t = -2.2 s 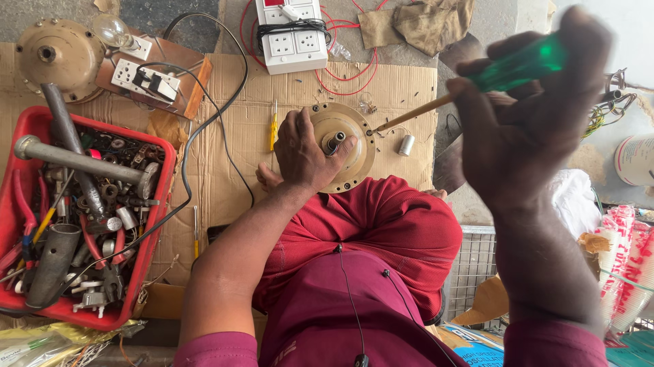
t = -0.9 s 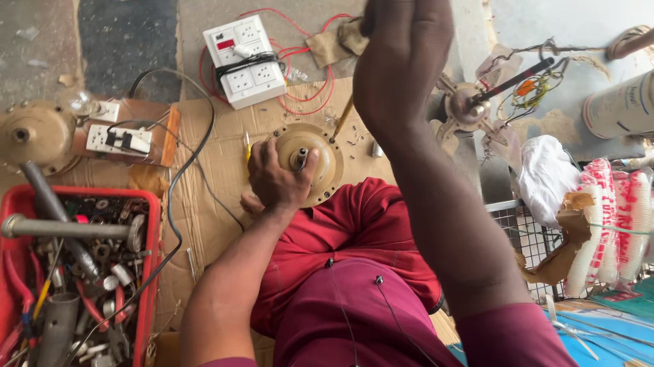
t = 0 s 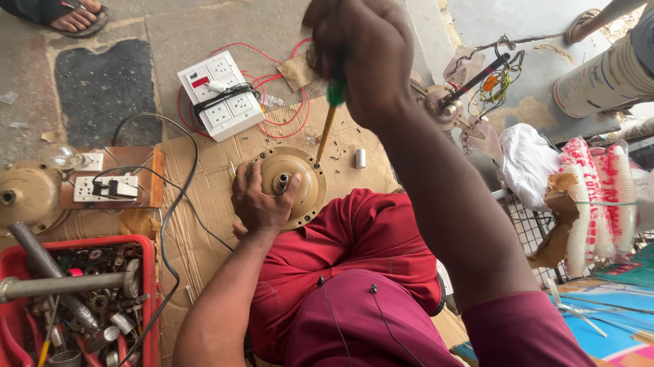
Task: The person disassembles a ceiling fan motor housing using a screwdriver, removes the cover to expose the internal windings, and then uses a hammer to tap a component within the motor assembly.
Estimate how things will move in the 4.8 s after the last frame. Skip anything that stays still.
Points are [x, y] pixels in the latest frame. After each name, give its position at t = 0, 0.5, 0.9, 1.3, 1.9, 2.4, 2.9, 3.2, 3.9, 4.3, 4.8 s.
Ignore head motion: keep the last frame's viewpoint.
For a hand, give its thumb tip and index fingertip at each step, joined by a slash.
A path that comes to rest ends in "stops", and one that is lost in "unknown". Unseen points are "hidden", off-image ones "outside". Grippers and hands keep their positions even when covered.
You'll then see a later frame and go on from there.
green-handled screwdriver: [334, 100] [340, 84] [325, 80] [327, 85] [323, 90] [330, 89] [324, 93] [327, 100] [368, 79] [370, 93] [359, 99]
left hand: [298, 176]/[261, 160] [298, 176]/[259, 161] [300, 177]/[259, 161] [298, 177]/[259, 163] [296, 178]/[254, 162] [297, 180]/[258, 166] [301, 195]/[260, 151] [309, 186]/[280, 149] [304, 182]/[242, 163] [310, 179]/[255, 149] [308, 176]/[253, 149]
right hand: [326, 17]/[309, 29] [320, 54]/[325, 55] [317, 111]/[313, 82] [312, 118]/[314, 95] [311, 121]/[312, 98] [313, 124]/[317, 103] [317, 121]/[316, 98] [318, 125]/[319, 99] [389, 53]/[402, 27] [378, 98]/[439, 23] [367, 103]/[408, 38]

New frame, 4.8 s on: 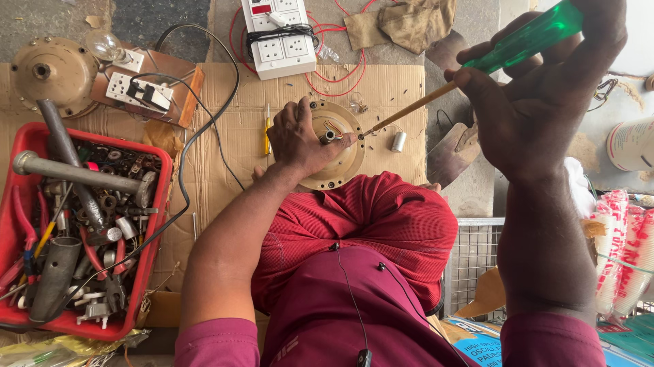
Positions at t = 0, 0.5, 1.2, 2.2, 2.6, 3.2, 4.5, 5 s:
green-handled screwdriver: [470, 71] [441, 107] [440, 101] [446, 62] [446, 91] [440, 55] [426, 65] [453, 58]
right hand: [469, 79]/[583, 9] [433, 118]/[531, 66] [531, 20]/[503, 47] outside outside/[480, 9] [418, 73]/[429, 39] [395, 97]/[406, 65] [425, 84]/[461, 27]

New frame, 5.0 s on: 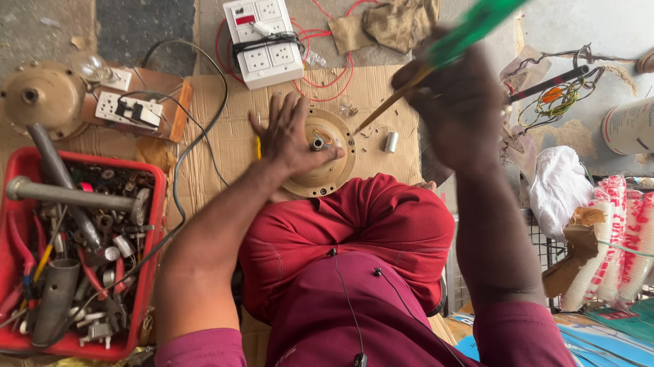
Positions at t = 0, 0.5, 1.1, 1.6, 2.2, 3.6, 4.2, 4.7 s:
green-handled screwdriver: [429, 63] [473, 94] [445, 106] [440, 107] [409, 116] [412, 102] [418, 76] [419, 80]
left hand: [336, 158]/[302, 101] [342, 141]/[294, 102] [338, 143]/[302, 113] [339, 143]/[301, 111] [335, 142]/[305, 121] stops
right hand: [404, 90]/[434, 32] [495, 86]/[594, 15] [451, 105]/[557, 18] [450, 107]/[545, 32] [510, 11]/[492, 12] [483, 49]/[466, 78] [388, 81]/[414, 59] [385, 113]/[394, 89]

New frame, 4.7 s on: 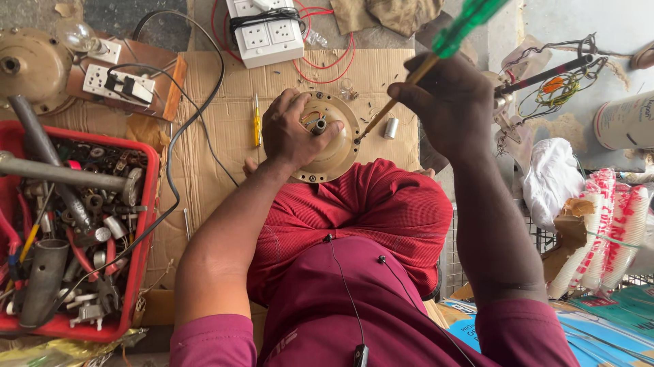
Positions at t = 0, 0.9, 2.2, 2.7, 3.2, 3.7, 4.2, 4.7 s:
green-handled screwdriver: [434, 56] [447, 60] [446, 84] [518, 35] [390, 140] [377, 156] stops
fan motor body with windings: [317, 137] [314, 136] [316, 136] [316, 136] [321, 133] [305, 74] [310, 71] [313, 78]
tan round motor cover: hidden hidden hidden hidden hidden [338, 72] [327, 60] [312, 64]
left hand: [338, 127]/[308, 97] [251, 149]/[249, 142] [274, 132]/[269, 130] [276, 128]/[270, 120] [349, 121]/[291, 91] [301, 32]/[304, 42] [323, 28]/[344, 37] [310, 37]/[338, 43]
right hand: [397, 91]/[407, 66] [405, 104]/[414, 74] [390, 119]/[399, 94] [472, 100]/[495, 56] [397, 144]/[394, 132] [385, 141]/[382, 138] [381, 136]/[380, 138] [313, 53]/[334, 46]

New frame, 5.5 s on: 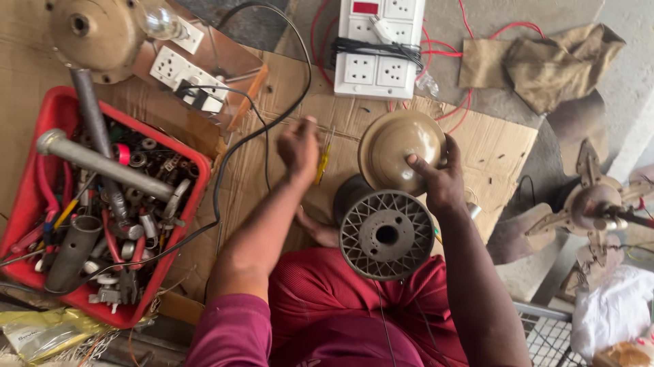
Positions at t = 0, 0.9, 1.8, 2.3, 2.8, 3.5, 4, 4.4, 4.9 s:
fan motor body with windings: [402, 154] [405, 152] [530, 125] [492, 146] [515, 151] [524, 160] [531, 161] [548, 157] [529, 132]
tan round motor cover: [403, 151] [406, 149] [534, 120] [494, 144] [517, 149] [526, 158] [535, 160] [552, 154] [558, 161]
left hand: [313, 111]/[319, 117] [359, 143]/[364, 141] [487, 99]/[474, 77] [472, 143]/[460, 127] [518, 149]/[485, 120] [520, 162]/[490, 119] [527, 158]/[497, 119] [533, 151]/[508, 118] [549, 152]/[534, 128]
right hand: [409, 155]/[437, 131] [414, 150]/[439, 125] [555, 122]/[592, 103] [505, 137]/[538, 117] [554, 148]/[577, 128] [557, 165]/[572, 151] [570, 163]/[571, 154] [584, 166]/[602, 156] [584, 177]/[588, 167]

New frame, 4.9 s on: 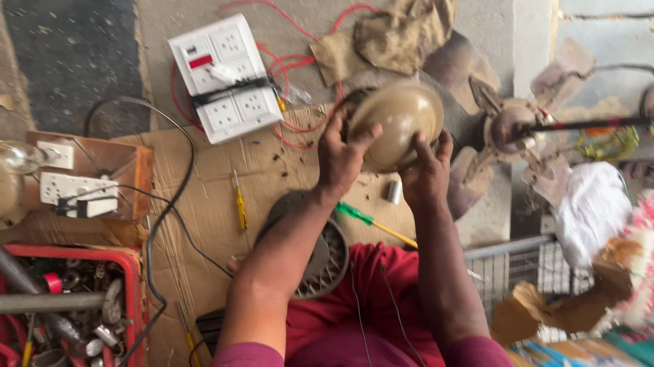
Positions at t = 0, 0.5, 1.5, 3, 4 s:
fan motor body with windings: [360, 112] [364, 129] [371, 162] [284, 267] [273, 289]
tan round motor cover: [396, 125] [413, 146] [32, 327] outside [125, 353]
left hand: [378, 124]/[362, 107] [352, 165]/[352, 133] [36, 363]/[21, 362] outside outside
right hand: [422, 130]/[433, 117] [493, 154]/[467, 129] [391, 190]/[390, 156] [344, 281]/[319, 263] [325, 298]/[305, 272]

